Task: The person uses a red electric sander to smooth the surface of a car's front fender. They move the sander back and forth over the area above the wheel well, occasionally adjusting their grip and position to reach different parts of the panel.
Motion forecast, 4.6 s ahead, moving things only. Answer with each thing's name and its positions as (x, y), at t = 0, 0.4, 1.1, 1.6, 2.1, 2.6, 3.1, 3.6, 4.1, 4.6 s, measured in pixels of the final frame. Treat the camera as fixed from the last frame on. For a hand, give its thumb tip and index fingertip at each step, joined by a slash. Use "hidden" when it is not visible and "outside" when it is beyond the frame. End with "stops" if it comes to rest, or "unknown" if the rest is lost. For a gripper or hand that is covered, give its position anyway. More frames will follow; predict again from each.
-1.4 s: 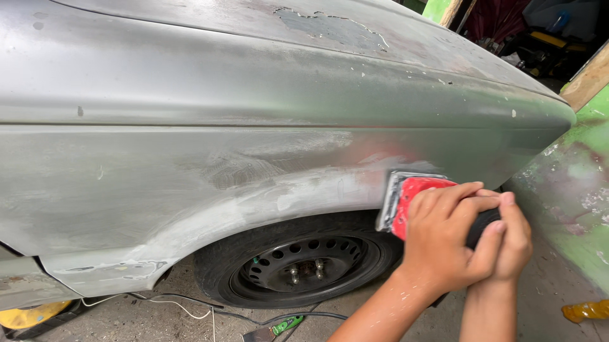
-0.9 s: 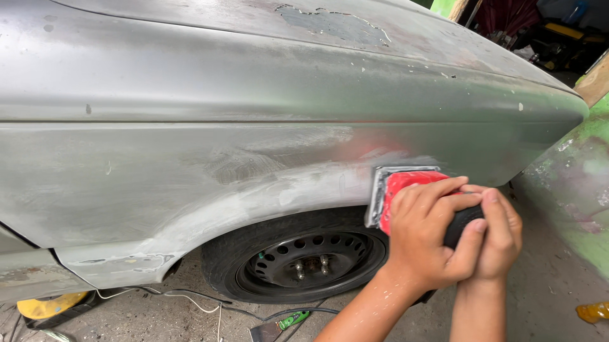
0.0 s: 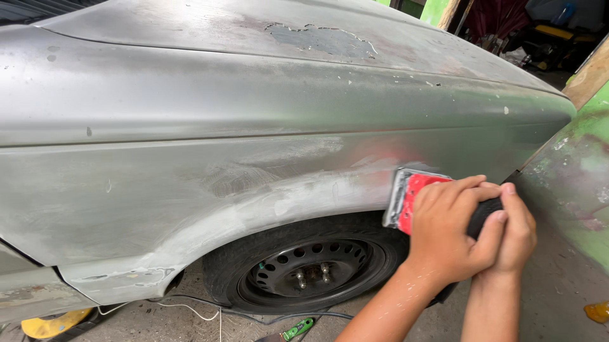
red electric sander: (438, 207) (434, 210) (434, 210) (410, 219) (412, 211) (395, 217) (324, 228) (346, 229) (364, 217) (254, 272)
left hand: (498, 217)/(495, 195) (496, 222)/(490, 196) (496, 225)/(490, 199) (457, 237)/(450, 211) (465, 228)/(463, 198) (457, 246)/(424, 200) (375, 250)/(334, 204) (407, 258)/(380, 208) (424, 252)/(402, 207) (284, 290)/(247, 260)
right hand: (506, 190)/(484, 192) (499, 193)/(480, 196) (496, 193)/(473, 192) (455, 203)/(437, 202) (484, 198)/(444, 195) (480, 220)/(426, 201) (394, 230)/(346, 209) (442, 248)/(393, 218) (440, 225)/(405, 200) (265, 313)/(247, 274)

